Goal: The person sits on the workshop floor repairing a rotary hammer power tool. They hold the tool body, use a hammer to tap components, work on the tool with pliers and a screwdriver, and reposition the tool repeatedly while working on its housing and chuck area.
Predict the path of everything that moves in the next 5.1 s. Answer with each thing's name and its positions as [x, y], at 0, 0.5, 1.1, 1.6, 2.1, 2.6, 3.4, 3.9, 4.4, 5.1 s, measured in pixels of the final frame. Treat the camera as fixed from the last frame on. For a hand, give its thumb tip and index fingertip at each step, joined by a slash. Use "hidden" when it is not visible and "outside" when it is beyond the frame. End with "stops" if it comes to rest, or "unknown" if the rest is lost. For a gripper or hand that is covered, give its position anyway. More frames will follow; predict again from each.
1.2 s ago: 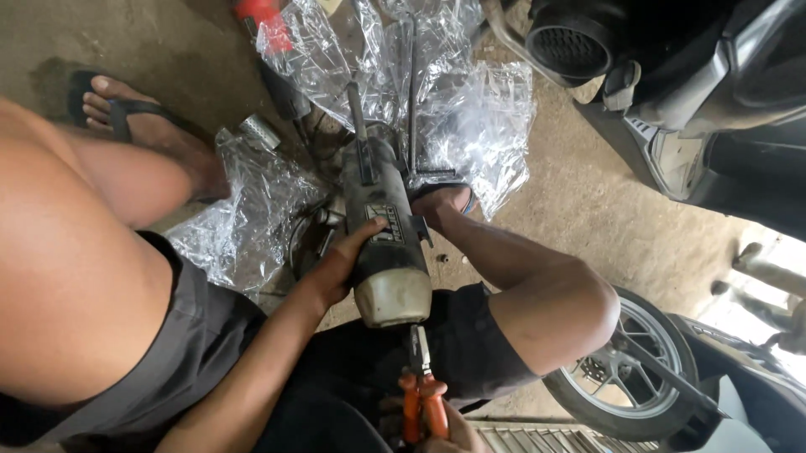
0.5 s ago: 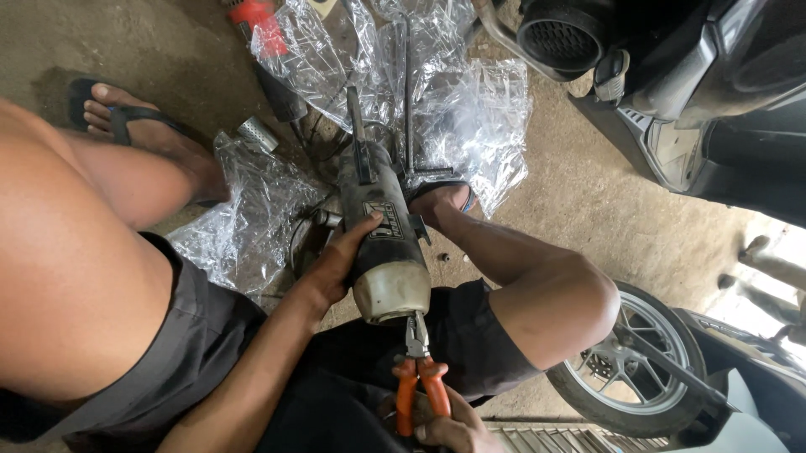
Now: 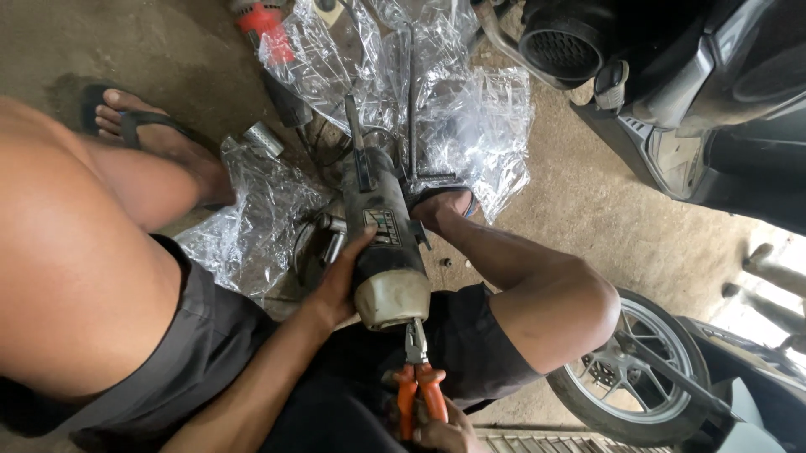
black cylindrical muffler with cream end cap: [380, 228] [383, 203] [364, 169] [365, 177] [364, 175] [364, 164] [351, 148] [352, 158] [327, 176] [330, 178]
orange-handled pliers: [418, 377] [424, 354] [382, 322] [379, 329] [378, 325] [379, 318] [391, 297] [414, 234] hidden hidden
left hand: [372, 233]/[396, 246] [382, 217]/[397, 226] [362, 182]/[372, 194] [364, 196]/[360, 194] [366, 195]/[356, 185] [361, 181]/[372, 187] [315, 153]/[357, 163] [348, 167]/[358, 179] [314, 190]/[321, 203] [325, 195]/[308, 192]
right hand: [431, 420]/[408, 376] [438, 363]/[405, 350] [385, 376]/[360, 317] [380, 382]/[361, 323] [381, 379]/[356, 319] [381, 373]/[361, 309] [383, 351]/[370, 288] [399, 224]/[396, 227] [383, 201]/[377, 210] [370, 208]/[369, 213]

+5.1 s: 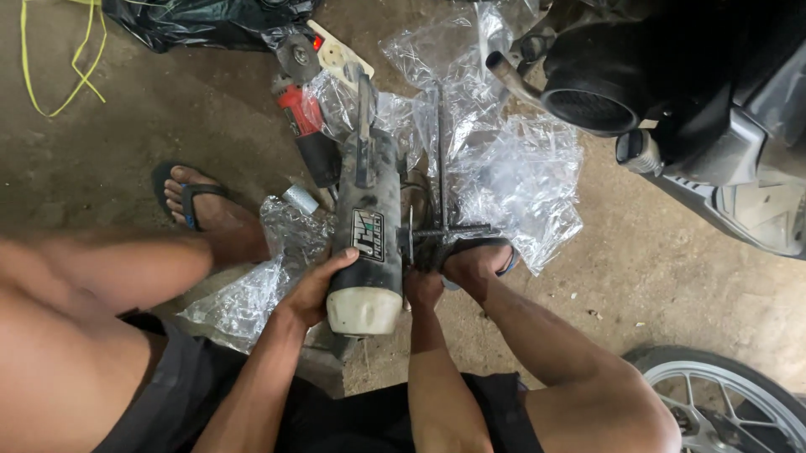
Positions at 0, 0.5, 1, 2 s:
black cylindrical muffler with cream end cap: [368, 229] [366, 234] [389, 278] [415, 284]
left hand: [360, 251]/[348, 240] [364, 260]/[336, 241] [376, 356]/[345, 259] [292, 418]/[124, 315]
right hand: [414, 250]/[413, 253] [417, 245]/[417, 246] [450, 200]/[431, 206] [573, 257]/[519, 205]

